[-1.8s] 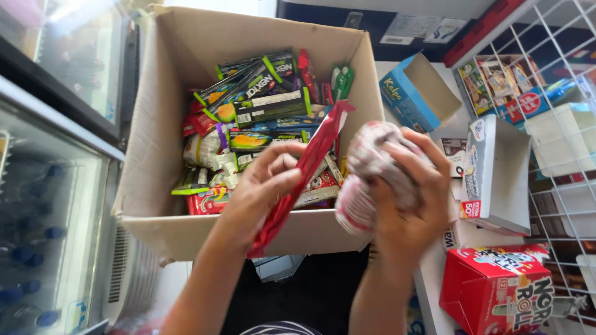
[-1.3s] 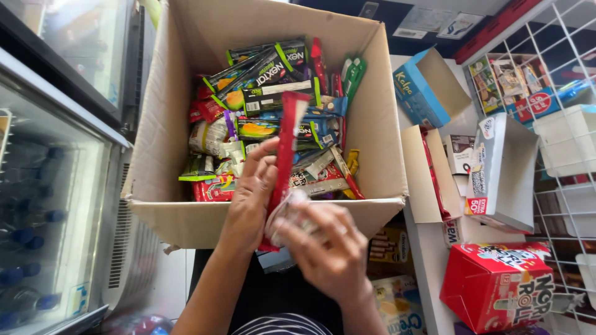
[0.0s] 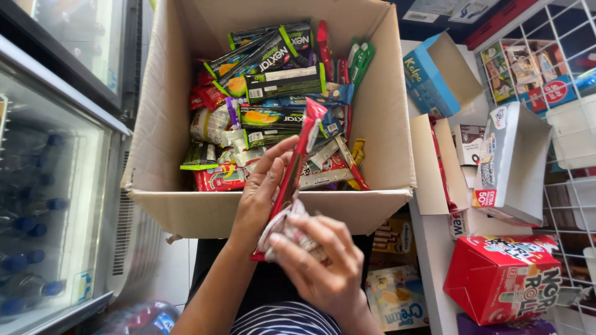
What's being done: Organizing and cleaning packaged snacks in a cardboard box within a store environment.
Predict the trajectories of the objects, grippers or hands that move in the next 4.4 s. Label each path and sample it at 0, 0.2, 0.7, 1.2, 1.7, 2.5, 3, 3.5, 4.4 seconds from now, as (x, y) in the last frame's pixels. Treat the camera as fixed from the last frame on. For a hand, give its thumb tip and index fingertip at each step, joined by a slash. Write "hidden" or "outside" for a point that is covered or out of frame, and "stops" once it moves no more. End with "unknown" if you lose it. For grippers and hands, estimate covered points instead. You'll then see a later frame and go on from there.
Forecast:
red and white checked cloth: (291, 233) (339, 168) (279, 243) (285, 213) (334, 163) (323, 155) (292, 209) (279, 234) (339, 235)
long red wafer packet: (292, 177) (298, 194) (278, 177) (283, 178) (287, 202) (279, 197) (277, 190) (272, 169) (306, 171)
left hand: (280, 159)/(293, 138) (296, 182)/(310, 153) (269, 160)/(278, 139) (275, 168)/(283, 145) (284, 179)/(298, 160) (281, 174)/(288, 156) (270, 175)/(273, 145) (255, 165)/(269, 147) (285, 177)/(299, 153)
right hand: (275, 259)/(273, 244) (329, 178)/(333, 161) (266, 264)/(259, 253) (272, 237)/(271, 217) (317, 170)/(322, 148) (308, 163)/(310, 141) (284, 222)/(280, 206) (272, 249)/(269, 231) (316, 249)/(326, 227)

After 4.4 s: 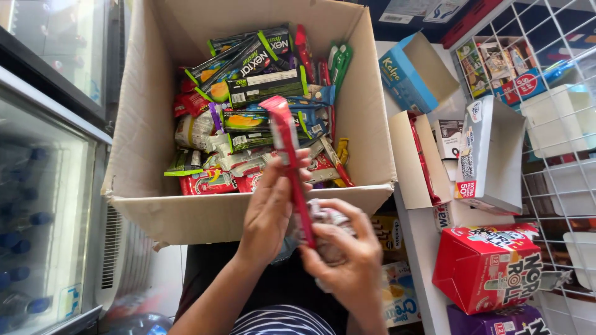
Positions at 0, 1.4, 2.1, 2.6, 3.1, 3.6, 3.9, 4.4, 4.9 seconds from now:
red and white checked cloth: (328, 231) (424, 186) (374, 158) (377, 158) (378, 159) (376, 159) (376, 162) (383, 177) (392, 221)
black and green Nextar packet: (259, 121) (259, 121) (259, 121) (259, 121) (259, 121) (259, 121) (259, 121) (276, 116) (296, 49)
small red and white snack stick: (336, 162) (336, 162) (336, 162) (336, 162) (334, 172) (246, 150) (265, 145) stops
left hand: (270, 176)/(284, 152) (278, 150)/(278, 121) (313, 171)/(310, 154) (314, 151)/(311, 155) (332, 159)/(333, 159) (252, 133)/(250, 134) (253, 121)/(257, 102) (266, 135)/(266, 98) (297, 88)/(277, 43)
right hand: (305, 247)/(314, 224) (407, 180)/(422, 165) (360, 160)/(369, 141) (363, 160)/(372, 141) (364, 161)/(374, 144) (364, 160)/(372, 143) (364, 161)/(373, 144) (376, 178)/(384, 162) (389, 224)/(395, 205)

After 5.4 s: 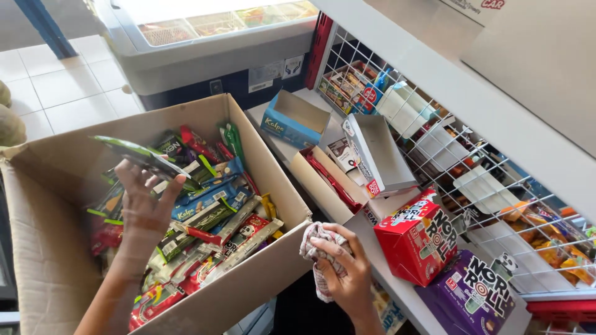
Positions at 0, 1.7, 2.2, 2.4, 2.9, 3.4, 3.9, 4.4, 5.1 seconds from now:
red and white checked cloth: (322, 253) outside outside outside outside outside outside outside (431, 243)
black and green Nextar packet: (144, 158) hidden hidden hidden (194, 198) (210, 204) (177, 219) (179, 215) (194, 224)
blue and white Cream snack box: (389, 312) (380, 308) (401, 319) (396, 318) (358, 312) (527, 278) (536, 306) stops
right hand: (320, 256)/(316, 239) (395, 334)/(401, 334) outside outside outside outside/(551, 322) outside (416, 321)/(409, 300) (418, 218)/(422, 201)

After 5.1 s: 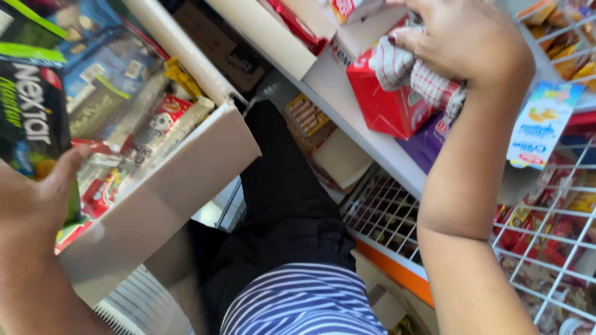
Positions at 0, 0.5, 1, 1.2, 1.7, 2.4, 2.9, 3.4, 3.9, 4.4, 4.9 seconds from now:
red and white checked cloth: (414, 74) (372, 29) outside outside (264, 99) (410, 130) (329, 161) (130, 186) outside hidden hidden
black and green Nextar packet: (33, 121) (41, 111) (47, 117) (48, 121) (34, 124) (30, 142) outside outside (44, 143) outside outside
silver-white Extra 50 display box: (354, 9) outside outside outside outside stops
red Nori Roll box: (391, 98) (391, 98) (391, 98) (391, 98) (391, 98) (392, 73) (397, 74) stops
cream display box of red wafers: (279, 33) (279, 33) (279, 33) (279, 33) outside stops
left hand: (80, 160)/(29, 160) (95, 153)/outside (98, 152)/outside (99, 155)/outside (88, 158)/outside (73, 163)/(43, 159) outside outside (65, 249)/(87, 183) unknown
right hand: (399, 37)/(408, 5) (348, 10)/outside outside outside (259, 90)/(277, 65) (408, 97)/(443, 59) (312, 145)/(312, 103) (126, 208)/(94, 148) outside unknown

